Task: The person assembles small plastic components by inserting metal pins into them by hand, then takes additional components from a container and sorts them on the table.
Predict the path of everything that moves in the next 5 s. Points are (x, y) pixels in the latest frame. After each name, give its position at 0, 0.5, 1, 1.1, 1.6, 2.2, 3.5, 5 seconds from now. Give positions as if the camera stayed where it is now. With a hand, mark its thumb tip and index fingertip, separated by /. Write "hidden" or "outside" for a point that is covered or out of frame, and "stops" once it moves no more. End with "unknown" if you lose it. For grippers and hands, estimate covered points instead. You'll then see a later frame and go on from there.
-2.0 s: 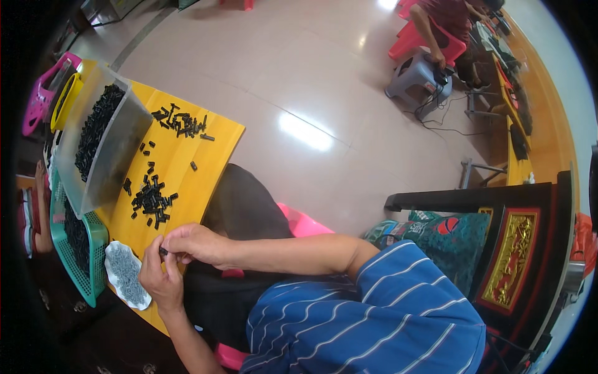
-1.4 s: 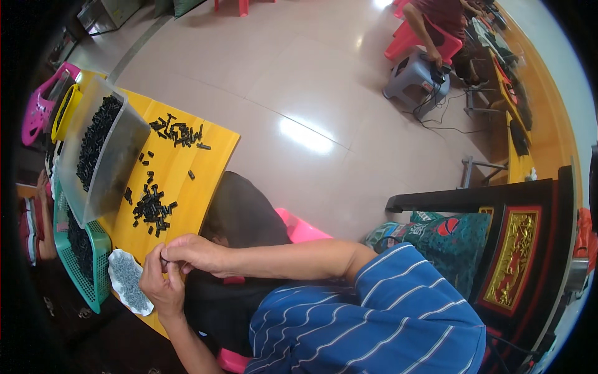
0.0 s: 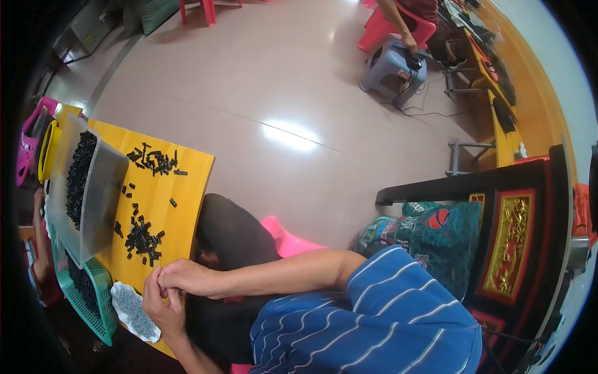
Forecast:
black plastic sleeve component: hidden hidden hidden hidden hidden (166, 297) (176, 292) (178, 285)
left hand: (168, 278)/(158, 265) (168, 281)/(157, 267) (165, 277)/(155, 261) (165, 276)/(155, 263) (170, 291)/(157, 280) (175, 301)/(158, 291) (179, 300)/(165, 294) (164, 286)/(160, 282)
right hand: (162, 279)/(165, 289) (162, 280)/(165, 291) (162, 277)/(164, 286) (162, 279)/(164, 288) (165, 292)/(169, 303) (168, 295)/(173, 305) (172, 283)/(175, 291) (175, 285)/(175, 282)

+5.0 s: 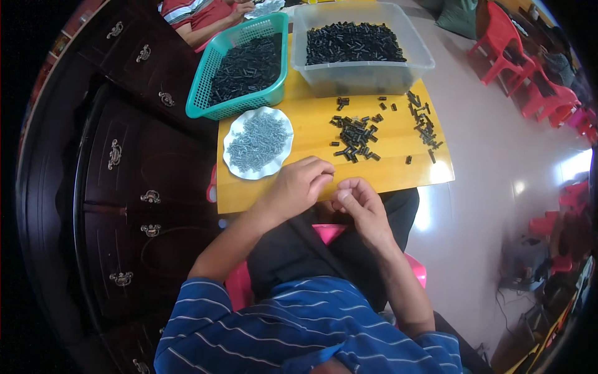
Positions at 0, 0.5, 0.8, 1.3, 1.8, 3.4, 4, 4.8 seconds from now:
black plastic sleeve component: (340, 193) (348, 191) (335, 193) hidden hidden (334, 198) (343, 190) (352, 188)
left hand: (326, 176)/(329, 170) (343, 177)/(349, 164) (346, 116)/(346, 110) (357, 111)/(356, 110) (351, 109)/(348, 108) (331, 192)/(330, 188) (334, 185)/(334, 184) (346, 190)/(346, 184)
right hand: (342, 191)/(339, 187) (354, 183)/(352, 184) (343, 187)/(336, 188) (340, 188)/(332, 191) (330, 185)/(327, 190) (338, 193)/(333, 196) (351, 183)/(346, 184) (357, 181)/(353, 181)

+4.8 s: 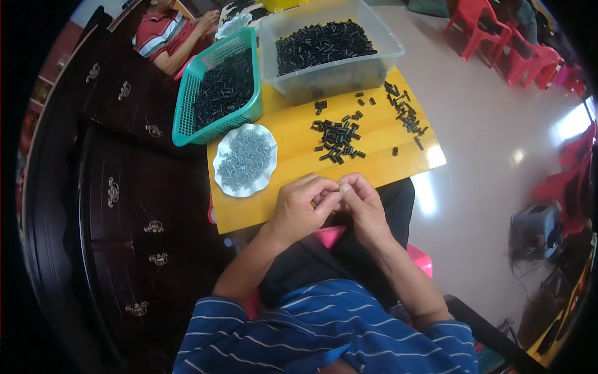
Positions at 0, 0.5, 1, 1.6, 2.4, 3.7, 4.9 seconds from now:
black plastic sleeve component: (340, 190) (336, 187) (336, 187) (334, 190) (333, 192) (325, 191) (323, 193)
left hand: (335, 193)/(334, 187) (309, 128)/(308, 121) (305, 136)/(304, 132) (321, 189)/(324, 184) (324, 188)/(328, 187) (332, 195)/(326, 176) (325, 192)/(329, 181)
right hand: (344, 182)/(340, 183) (344, 178)/(341, 180) (343, 179)/(341, 181) (341, 185)/(341, 182) (338, 192)/(341, 188) (347, 184)/(345, 184) (332, 192)/(327, 192)

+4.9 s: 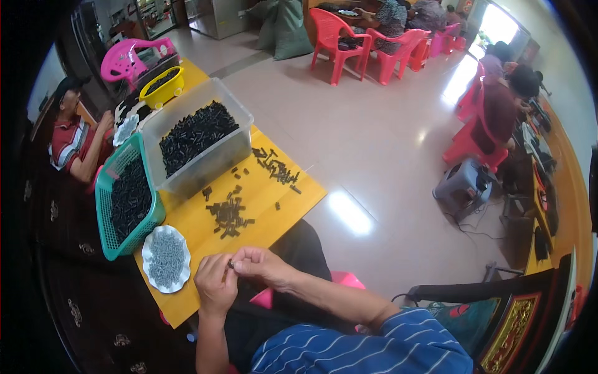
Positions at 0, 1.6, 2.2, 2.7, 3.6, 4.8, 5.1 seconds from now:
left hand: (233, 263)/(231, 254) (210, 249)/(210, 237) (216, 231)/(212, 223) (215, 218)/(212, 216) (225, 254)/(225, 246) (239, 269)/(238, 263) (240, 263)/(240, 256)
right hand: (237, 261)/(234, 263) (243, 250)/(243, 258) (238, 254)/(239, 261) unknown

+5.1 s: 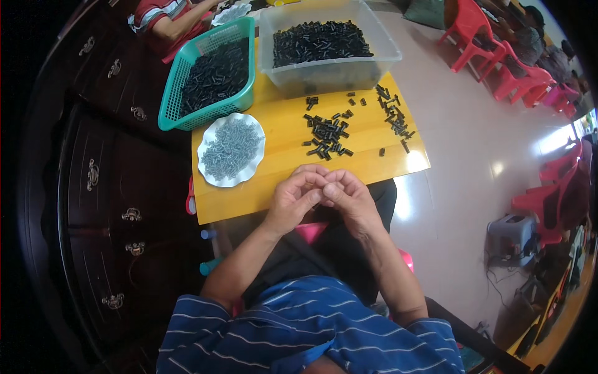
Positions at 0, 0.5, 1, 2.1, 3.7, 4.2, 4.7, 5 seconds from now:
black plastic sleeve component: (321, 193) (331, 183) (322, 183) (319, 182) hidden (320, 183) stops
left hand: (322, 190)/(325, 184) (314, 154)/(317, 145) (306, 113)/(308, 108) (307, 128)/(310, 124) (306, 130)/(308, 127) (307, 130)/(309, 126) (303, 125)/(305, 122) (295, 122)/(295, 122)
right hand: (327, 183)/(326, 181) (339, 175)/(333, 180) (331, 181)/(323, 177) (328, 181)/(320, 177) unknown

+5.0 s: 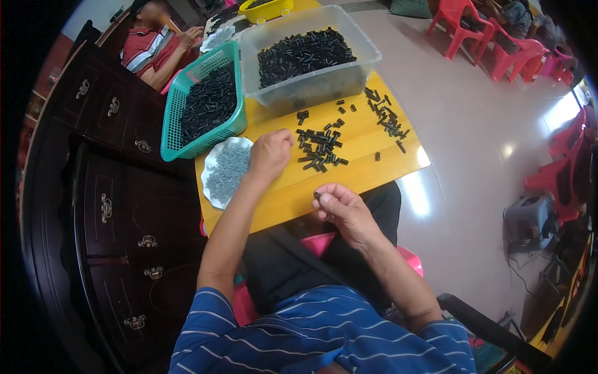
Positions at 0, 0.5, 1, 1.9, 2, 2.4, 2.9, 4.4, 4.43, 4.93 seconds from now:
small dark pin insert: hidden hidden hidden hidden hidden (305, 157) (308, 198) hidden hidden hidden
left hand: (289, 137)/(290, 137) (291, 139)/(290, 135) (293, 144)/(292, 139) (324, 152)/(331, 138) (324, 150)/(330, 136) (300, 159)/(302, 153) (302, 198)/(303, 191) (310, 215)/(311, 195) (310, 214)/(311, 196) (304, 213)/(305, 197)
right hand: (324, 193)/(317, 190) (324, 192)/(318, 191) (322, 194)/(317, 192) (322, 194)/(317, 191) (322, 194)/(316, 191) (322, 195)/(316, 193) (322, 196)/(318, 196) (314, 202)/(306, 204) (313, 201)/(305, 203) (311, 201)/(300, 204)

